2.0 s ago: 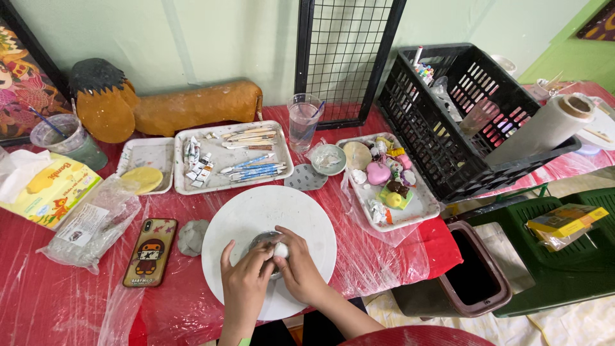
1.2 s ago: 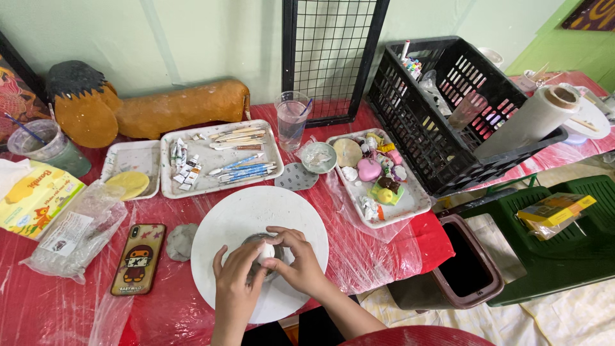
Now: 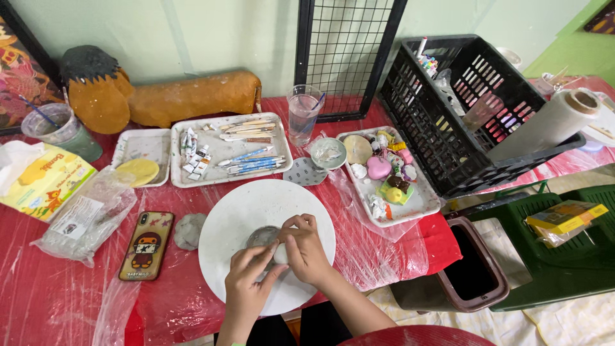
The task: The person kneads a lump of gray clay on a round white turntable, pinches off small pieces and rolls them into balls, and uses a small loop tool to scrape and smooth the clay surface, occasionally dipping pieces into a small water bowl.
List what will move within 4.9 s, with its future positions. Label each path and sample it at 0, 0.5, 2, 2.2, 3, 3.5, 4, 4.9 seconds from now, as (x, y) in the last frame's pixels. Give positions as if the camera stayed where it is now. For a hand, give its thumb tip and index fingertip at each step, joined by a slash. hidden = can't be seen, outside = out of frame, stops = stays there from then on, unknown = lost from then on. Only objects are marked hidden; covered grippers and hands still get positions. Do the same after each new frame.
gray clay lump: (189, 232) (193, 227) (205, 273) (245, 273) (265, 265) (274, 250) (271, 256) (270, 250)
small white clay ball: (281, 254) hidden hidden hidden hidden (358, 242) stops
small white bowl with clay pieces: (265, 244) (265, 244) (274, 219) (326, 190) (342, 194) stops
left hand: (287, 265)/(276, 240) (199, 228)/(183, 209) (228, 273)/(193, 253) (263, 279)/(236, 250) (284, 274)/(251, 241) (287, 264)/(261, 229) (275, 243)/(273, 241) (275, 239)/(269, 231)
right hand: (285, 237)/(277, 245) (301, 201)/(306, 203) (282, 244)/(290, 226) (324, 215)/(335, 203) (352, 230)/(361, 214) (281, 231)/(280, 235) (278, 247)/(282, 253) (281, 231)/(281, 236)

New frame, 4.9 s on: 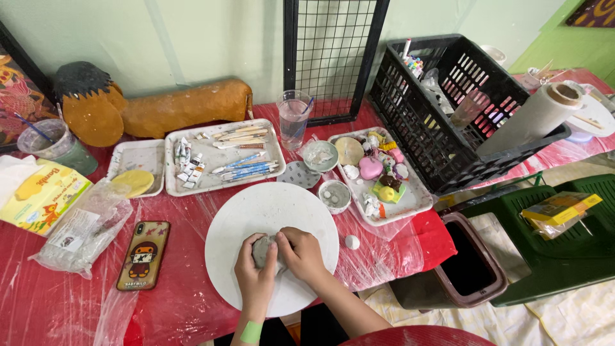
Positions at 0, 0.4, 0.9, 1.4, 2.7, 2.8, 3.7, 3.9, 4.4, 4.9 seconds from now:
gray clay lump: (265, 253) (269, 238) (274, 250) (264, 242) (270, 252) (271, 252) (271, 250) (272, 251) (265, 253) (266, 251)
wooden-handled loop tool: hidden hidden hidden (297, 181) (323, 244) (316, 238) (312, 235) (319, 248) (316, 238) (286, 236)
left hand: (271, 243)/(265, 235) (264, 236)/(262, 220) (286, 262)/(271, 231) (282, 256)/(260, 221) (284, 267)/(265, 232) (285, 267)/(266, 234) (288, 263)/(265, 233) (289, 264)/(263, 234) (285, 261)/(256, 232) (283, 259)/(257, 232)
right hand: (276, 234)/(277, 239) (257, 164)/(255, 159) (244, 129)/(247, 124) (295, 178)/(293, 180) (305, 224)/(298, 239) (300, 223)/(294, 236) (292, 221)/(290, 233) (302, 240)/(298, 241) (311, 231)/(309, 223) (290, 242)/(282, 227)

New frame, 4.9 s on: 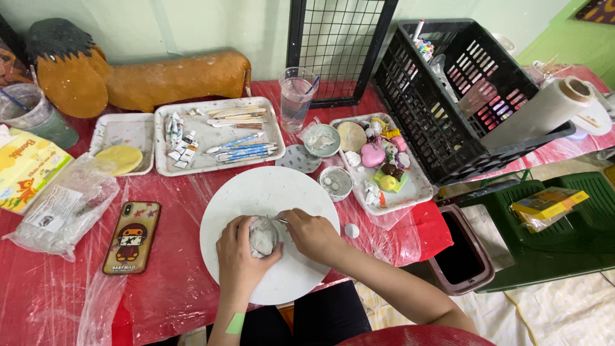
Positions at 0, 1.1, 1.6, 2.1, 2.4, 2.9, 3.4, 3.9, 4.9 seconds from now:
right hand: (287, 228)/(280, 212) (290, 239)/(288, 229) (293, 245)/(290, 235) (289, 240)/(284, 230) (283, 228)/(278, 220) (287, 233)/(282, 225) (280, 229)/(275, 220) stops

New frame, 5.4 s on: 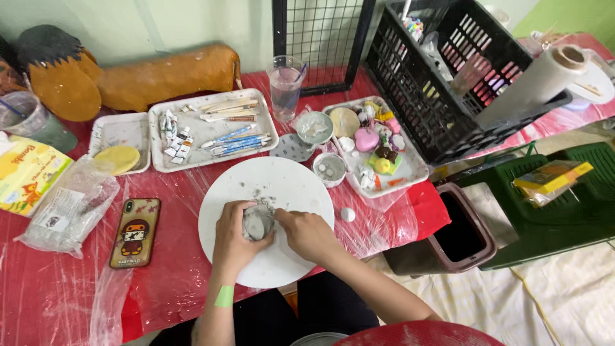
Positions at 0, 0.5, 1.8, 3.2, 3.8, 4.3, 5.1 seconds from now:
left hand: (271, 236)/(253, 206) (272, 234)/(253, 205) (275, 233)/(255, 205) (276, 237)/(258, 207) (269, 238)/(239, 213) (277, 239)/(247, 215) (277, 237)/(249, 213)
right hand: (284, 225)/(279, 219) (282, 218)/(279, 212) (279, 218)/(273, 210) (287, 233)/(286, 227) (273, 219)/(270, 212) (281, 230)/(275, 220) (280, 222)/(277, 214)

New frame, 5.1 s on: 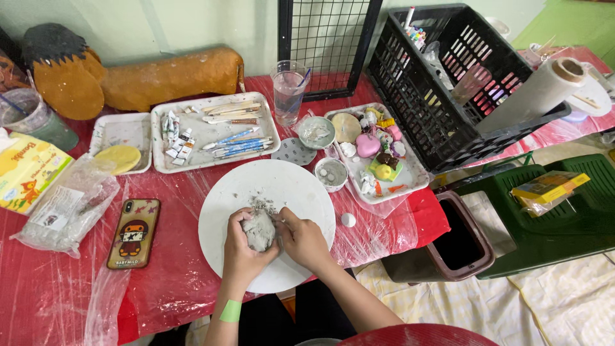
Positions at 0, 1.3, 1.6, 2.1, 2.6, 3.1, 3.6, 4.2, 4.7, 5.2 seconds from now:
gray clay lump: (258, 231) (257, 229) (256, 222) (250, 231) (248, 237) (245, 234) (241, 231) stops
wooden-handled loop tool: (280, 220) hidden (278, 235) (281, 224) (278, 238) (266, 229) (255, 221) (269, 235) (264, 231) (257, 223)
left hand: (277, 240)/(249, 215) (277, 237)/(248, 212) (275, 234)/(246, 208) (265, 237)/(241, 210) (266, 245)/(245, 216) (261, 240)/(243, 213) (260, 238)/(239, 212) stops
right hand: (280, 225)/(277, 218) (281, 225)/(279, 220) (286, 248)/(284, 240) (285, 237)/(280, 221) (281, 249)/(283, 240) (270, 235)/(268, 227) (259, 227)/(261, 222) (274, 243)/(274, 238) (269, 238)/(272, 237) (262, 231)/(263, 230)

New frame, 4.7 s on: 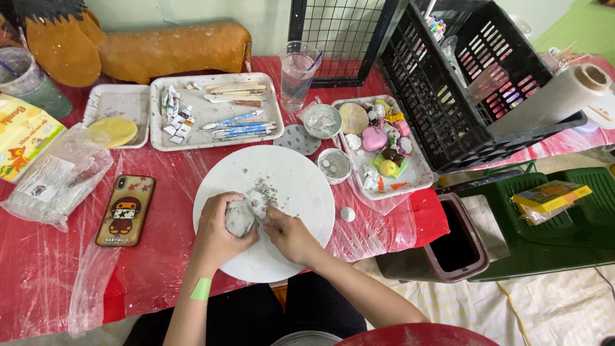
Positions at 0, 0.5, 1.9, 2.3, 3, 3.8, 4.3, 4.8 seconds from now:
wooden-handled loop tool: (261, 220) (254, 212) (265, 232) (264, 228) (255, 215) (265, 233) (263, 229) (280, 226)
left hand: (255, 229)/(240, 198) (252, 230)/(236, 199) (253, 231)/(234, 200) (253, 228)/(237, 201) (255, 228)/(232, 202) (255, 230)/(231, 199) (255, 227)/(228, 198) (251, 225)/(227, 193)
right hand: (266, 227)/(269, 226) (259, 220)/(260, 219) (280, 250)/(266, 228) (271, 242)/(261, 227) (258, 224)/(257, 211) (281, 247)/(270, 229) (280, 253)/(270, 226) (288, 241)/(267, 216)

